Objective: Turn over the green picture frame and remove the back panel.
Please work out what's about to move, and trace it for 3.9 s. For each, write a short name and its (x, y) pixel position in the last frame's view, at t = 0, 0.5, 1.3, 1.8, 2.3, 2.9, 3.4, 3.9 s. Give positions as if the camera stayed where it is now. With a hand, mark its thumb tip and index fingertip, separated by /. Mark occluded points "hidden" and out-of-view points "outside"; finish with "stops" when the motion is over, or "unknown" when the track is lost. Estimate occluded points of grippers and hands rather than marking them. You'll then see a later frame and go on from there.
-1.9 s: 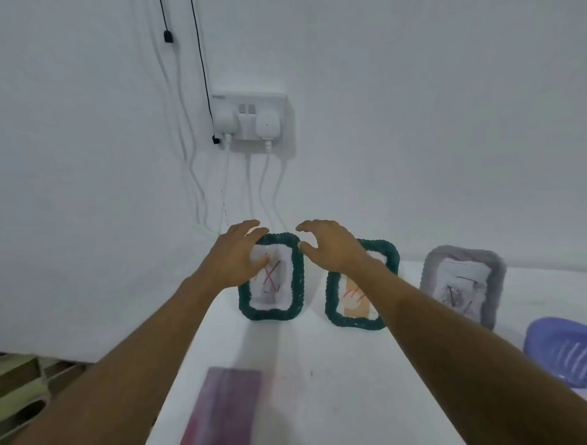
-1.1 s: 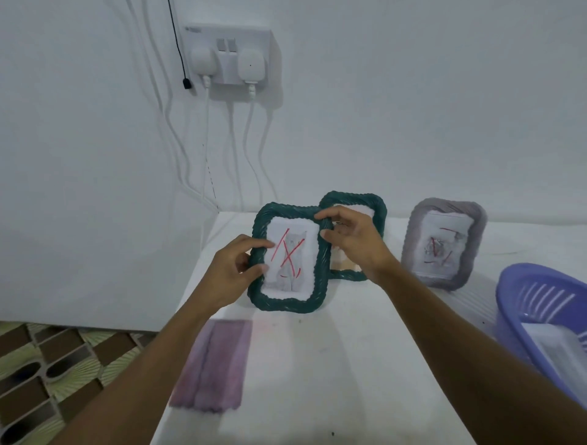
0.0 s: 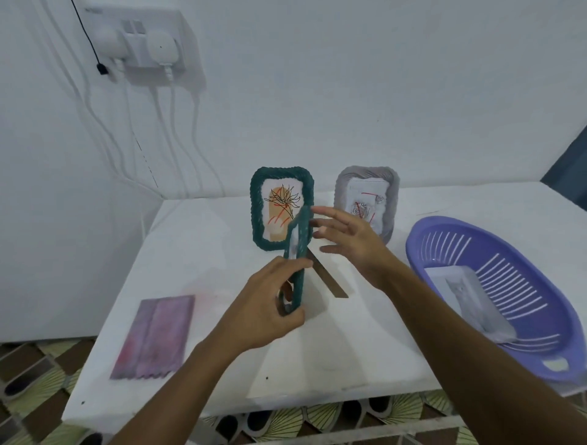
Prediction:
green picture frame: (297, 259) (309, 292) (309, 312) stops
brown cardboard back panel: (314, 266) (308, 294) (309, 312) stops
left hand: (310, 306)/(310, 261) (290, 327)/(290, 284) (279, 279)/(278, 261) (284, 269)/(282, 252) (282, 269)/(273, 252) (286, 358)/(285, 342) (288, 360)/(286, 348) (302, 323)/(292, 299)
right hand: (317, 225)/(310, 210) (323, 301)/(319, 279) (328, 275)/(325, 260) (321, 270)/(322, 251) (323, 270)/(325, 251) (338, 360)/(334, 336) (339, 359)/(334, 343) (344, 318)/(338, 308)

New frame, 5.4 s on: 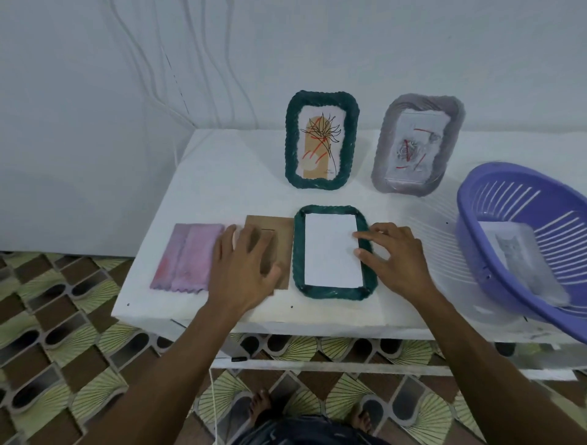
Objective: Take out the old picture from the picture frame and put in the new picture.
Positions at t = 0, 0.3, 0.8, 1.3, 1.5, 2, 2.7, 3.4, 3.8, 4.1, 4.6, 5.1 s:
old paper picture: (332, 250) (332, 250) (328, 249) (331, 244) (360, 223) (442, 247) (429, 245) (451, 255) stops
gray cat picture: (521, 261) (521, 261) (521, 261) (521, 261) (521, 261) (521, 261) (521, 261) (518, 263) (516, 261) (520, 232) (388, 216) (341, 251)
left hand: (276, 261)/(268, 237) (306, 250)/(294, 226) (317, 249)/(304, 229) (314, 238)/(319, 226) (341, 221)/(344, 208) (419, 249)/(429, 229) (451, 263)/(439, 230) (481, 222)/(478, 201) (482, 222)/(477, 201) (480, 207)/(475, 184) (362, 206)/(357, 182) (321, 241)/(321, 224)
right hand: (357, 250)/(355, 235) (365, 248)/(361, 232) (372, 249)/(368, 234) (375, 243)/(370, 229) (423, 222)/(419, 203) (504, 213)/(497, 198) (470, 222)/(464, 206) (480, 250)/(486, 224) (497, 244)/(497, 222) (522, 216)/(520, 192) (408, 210)/(407, 189) (359, 239)/(357, 233)

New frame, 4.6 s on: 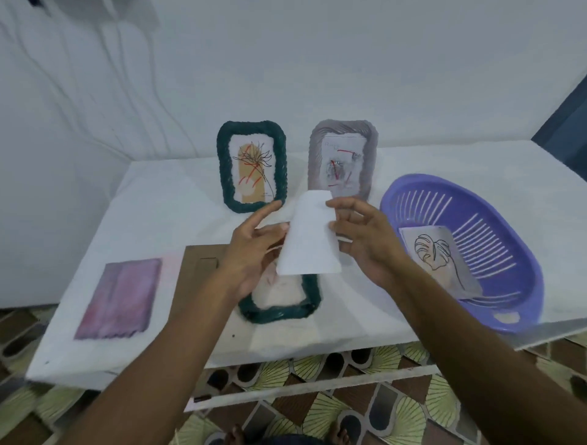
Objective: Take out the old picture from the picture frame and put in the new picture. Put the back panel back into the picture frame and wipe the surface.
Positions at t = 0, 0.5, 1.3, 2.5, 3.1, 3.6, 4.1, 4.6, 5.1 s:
brown cardboard back panel: (202, 280) (202, 280) (202, 280) (207, 283) (210, 269) (271, 263) (274, 264) (275, 270) (275, 270)
gray cat picture: (309, 235) (275, 272) (275, 272) (272, 268) (272, 268) hidden hidden hidden hidden
left hand: (288, 227)/(283, 205) (256, 265)/(256, 248) (253, 270)/(251, 255) (217, 284)/(194, 263) (218, 272)/(190, 241) (254, 257)/(251, 237) (252, 262)/(253, 244) (254, 271)/(250, 254) (255, 268)/(250, 251)
right hand: (330, 227)/(326, 208) (294, 258)/(292, 253) (292, 269)/(292, 253) (295, 256)/(296, 236) (280, 253)/(278, 234) (296, 240)/(293, 227) (294, 239)/(290, 228) (293, 249)/(288, 241) (293, 251)/(291, 242)

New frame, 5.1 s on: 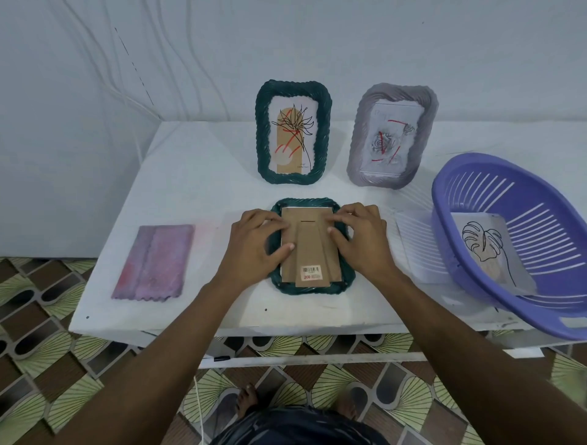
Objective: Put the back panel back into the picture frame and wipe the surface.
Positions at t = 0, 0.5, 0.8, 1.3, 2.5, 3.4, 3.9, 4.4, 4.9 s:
green picture frame: (310, 246) (310, 246) (310, 246) (310, 246) (308, 243) (271, 241) (266, 225) (250, 217) (309, 242)
brown cardboard back panel: (310, 246) (310, 246) (310, 246) (310, 245) (307, 244) (269, 240) (266, 221) hidden hidden
gray cat picture: hidden hidden hidden hidden hidden hidden hidden (250, 215) (309, 240)
left hand: (292, 243)/(286, 224) (289, 214)/(286, 204) (289, 213)/(287, 206) (286, 218)/(284, 200) (284, 279)/(286, 268) (323, 261)/(316, 235) (285, 229)/(286, 205) (214, 220)/(225, 199) (278, 251)/(283, 228)
right hand: (330, 228)/(328, 218) (330, 213)/(329, 200) (329, 212)/(328, 202) (338, 216)/(336, 200) (334, 278)/(332, 266) (343, 249)/(341, 232) (323, 237)/(317, 221) (285, 229)/(279, 215) (334, 242)/(337, 222)

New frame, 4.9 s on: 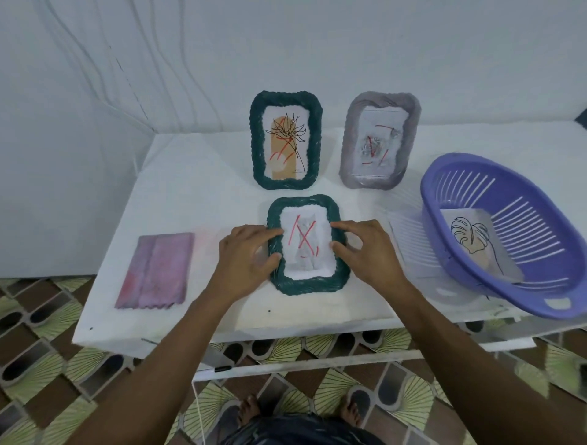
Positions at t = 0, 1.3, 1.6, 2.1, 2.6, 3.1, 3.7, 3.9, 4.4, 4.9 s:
green picture frame: (307, 244) (298, 252) stops
gray cat picture: (307, 242) (297, 249) stops
pink-purple cloth: (156, 270) (190, 255) (268, 238) (269, 252) (275, 269) (286, 257) (283, 252) (283, 265) (234, 243) (178, 255)
left hand: (278, 253)/(281, 232) (190, 258)/(198, 238) (277, 242)/(282, 225) (273, 262)/(281, 246) (277, 285)/(291, 267) (288, 270)/(306, 255) (286, 266)/(300, 250) (286, 275)/(304, 261) (229, 236)/(245, 219) (192, 262)/(186, 242)
right hand: (331, 243)/(333, 224) (322, 248)/(321, 232) stops

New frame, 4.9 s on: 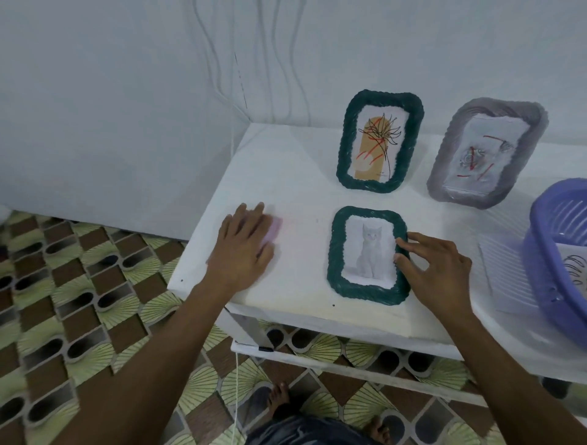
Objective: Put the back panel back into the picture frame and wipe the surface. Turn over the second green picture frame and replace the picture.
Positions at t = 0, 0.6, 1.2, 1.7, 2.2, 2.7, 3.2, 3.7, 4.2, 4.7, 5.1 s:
green picture frame: (370, 255) (367, 254) (369, 224) (314, 157) (292, 134) stops
gray cat picture: (370, 252) (370, 252) (369, 223) (314, 158) (293, 137) stops
pink-purple cloth: (257, 234) (242, 243) stops
green picture frame with flower drawing: (380, 141) (380, 141) (380, 141) (380, 141) (380, 141) (380, 141) (377, 141) (377, 148) (380, 185) (398, 191) (405, 190)
left hand: (270, 242)/(266, 223) (292, 244)/(281, 216) (339, 219)/(349, 190) (292, 162)/(305, 133) (273, 141)/(285, 115) (269, 139)/(274, 112) (337, 168)/(347, 150) (349, 168)/(355, 140) (354, 185)/(361, 151) (416, 244)/(423, 193) (398, 230)/(409, 188)
right hand: (398, 255)/(400, 242) (397, 255)/(397, 241) (403, 220)/(405, 203) (343, 151)/(342, 132) (316, 135)/(311, 117) (312, 135)/(312, 117) (403, 133)/(407, 119) (408, 141)/(409, 119) (422, 163)/(421, 143) (435, 156)/(434, 142) (442, 152)/(441, 125)

